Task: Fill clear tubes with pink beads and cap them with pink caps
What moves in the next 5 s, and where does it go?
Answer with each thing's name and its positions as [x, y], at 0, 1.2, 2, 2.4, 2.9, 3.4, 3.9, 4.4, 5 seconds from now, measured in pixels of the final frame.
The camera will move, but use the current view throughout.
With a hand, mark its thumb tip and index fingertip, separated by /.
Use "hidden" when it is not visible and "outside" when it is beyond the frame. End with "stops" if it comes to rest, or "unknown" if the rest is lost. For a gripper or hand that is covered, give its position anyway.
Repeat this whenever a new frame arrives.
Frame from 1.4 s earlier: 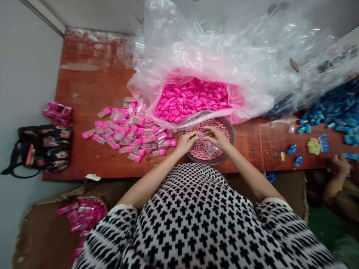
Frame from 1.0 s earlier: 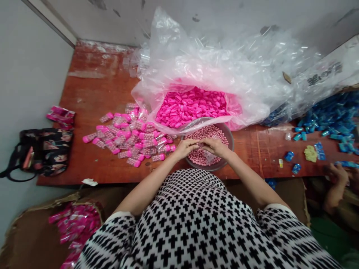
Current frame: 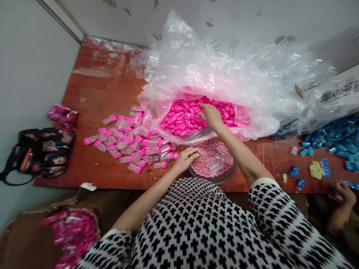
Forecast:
clear plastic tube: [196, 152] [199, 144] [200, 156] [203, 156] [201, 157] [201, 158] [195, 167] hidden hidden
pink cap: hidden [207, 139] [205, 155] [208, 155] [205, 157] [207, 158] [200, 164] hidden hidden
left hand: [199, 155]/[202, 151] [199, 148]/[200, 142] [201, 158]/[205, 154] [205, 159]/[208, 156] [204, 160]/[207, 157] [203, 160]/[205, 155] [198, 167]/[200, 162] [156, 145]/[154, 136] [193, 158]/[194, 152]
right hand: [200, 114]/[200, 108] [210, 144]/[205, 134] [208, 160]/[203, 153] [210, 160]/[205, 152] [208, 160]/[203, 152] [217, 158]/[210, 153] [200, 159]/[192, 163] [221, 152]/[225, 148] [202, 155]/[200, 152]

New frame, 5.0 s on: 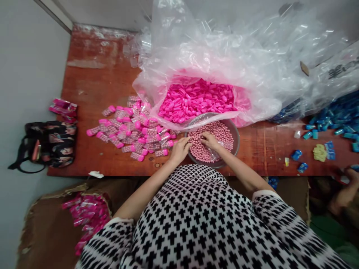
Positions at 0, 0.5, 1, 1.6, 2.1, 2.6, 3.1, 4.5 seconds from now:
clear plastic tube: [190, 141] [204, 138] [194, 137] [191, 135] [196, 120] [194, 135] [192, 131] hidden
pink cap: hidden hidden hidden [210, 94] [202, 115] [199, 133] [198, 128] hidden
left hand: [191, 143]/[193, 137] [202, 140]/[203, 135] [194, 140]/[196, 135] [193, 137]/[194, 133] [193, 127]/[195, 122] [196, 136]/[199, 133] [194, 131]/[195, 125] unknown
right hand: [201, 141]/[199, 139] [206, 142]/[203, 135] [208, 142]/[207, 139] [210, 97]/[209, 95] [204, 118]/[199, 111] [202, 138]/[196, 130] [209, 134]/[207, 126] [209, 126]/[207, 126]

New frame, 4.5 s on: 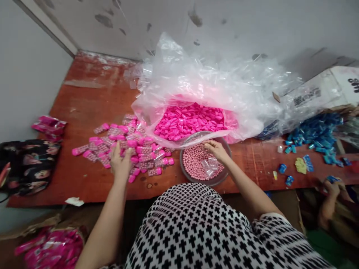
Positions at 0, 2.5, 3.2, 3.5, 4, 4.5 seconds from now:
handful of pink caps: hidden [202, 112] [211, 142] [207, 146] stops
right hand: [206, 144]/[204, 143] [201, 119]/[202, 108] [212, 147]/[212, 138] [214, 147]/[216, 136] [214, 170]/[213, 164] [214, 169]/[215, 166]

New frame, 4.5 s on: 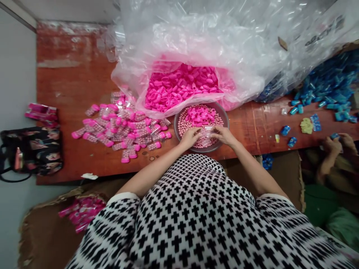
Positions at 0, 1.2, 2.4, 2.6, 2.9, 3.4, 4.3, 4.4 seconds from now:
clear plastic tube: [205, 132] [194, 130] [189, 129] [193, 126] [194, 127] [193, 130] [190, 129] [186, 126]
pink cap: hidden hidden hidden [199, 123] [199, 123] [198, 128] [196, 127] [191, 124]
left hand: [202, 135]/[204, 129] [192, 132]/[193, 129] [192, 130]/[192, 126] [193, 128]/[194, 124] [196, 129]/[197, 125] [196, 130]/[198, 127] [191, 129]/[192, 125] [189, 127]/[189, 123]
right hand: [209, 136]/[210, 133] [195, 135]/[194, 126] [210, 112]/[209, 109] [202, 124]/[199, 119] [202, 125]/[197, 120] [199, 130]/[196, 129] [205, 127]/[201, 126] [205, 129]/[200, 125]

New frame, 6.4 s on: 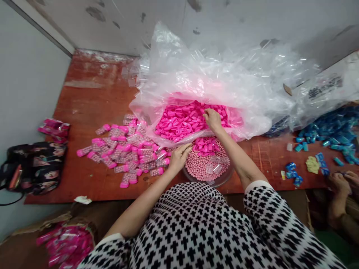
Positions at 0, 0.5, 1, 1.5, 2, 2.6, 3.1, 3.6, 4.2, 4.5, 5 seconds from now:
clear plastic tube: hidden hidden hidden [206, 161] [186, 159] [201, 161] [202, 171] [195, 163] [204, 162] [202, 164] [203, 166]
pink cap: hidden hidden hidden hidden hidden hidden hidden hidden [212, 157] [206, 163] [207, 165]
left hand: [191, 149]/[192, 145] [189, 149]/[191, 146] [203, 164]/[205, 159] [205, 164]/[207, 159] [187, 161]/[188, 157] [199, 163]/[200, 157] [203, 173]/[205, 172] [197, 165]/[198, 160] [205, 164]/[207, 159] [203, 166]/[206, 162] [204, 168]/[206, 168]
right hand: [205, 114]/[203, 112] [213, 143]/[212, 145] [213, 163]/[214, 159] [207, 164]/[206, 156] [202, 162]/[199, 162] [203, 167]/[202, 156] [203, 176]/[202, 174] [208, 152]/[209, 149] [214, 162]/[211, 156] [208, 167]/[205, 163] [207, 169]/[206, 167]

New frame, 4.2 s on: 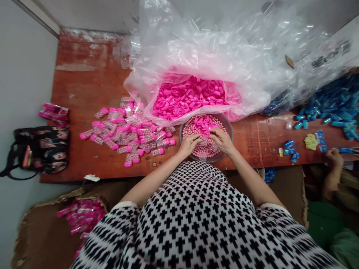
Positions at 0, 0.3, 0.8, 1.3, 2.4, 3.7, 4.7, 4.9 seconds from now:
clear plastic tube: [200, 138] [198, 140] [199, 141] [197, 145] [156, 128] hidden hidden hidden
pink cap: [208, 132] [202, 139] [203, 140] [202, 145] [162, 124] hidden hidden hidden
left hand: [201, 140]/[203, 136] [199, 141]/[202, 139] [200, 143]/[202, 143] [199, 147]/[200, 149] [160, 129]/[159, 125] [195, 145]/[199, 141] stops
right hand: [209, 136]/[207, 132] [204, 142]/[202, 139] [203, 143]/[202, 143] [201, 148]/[193, 136] [208, 153]/[200, 149] [197, 145]/[198, 138] [195, 148]/[196, 141] [199, 146]/[197, 138]

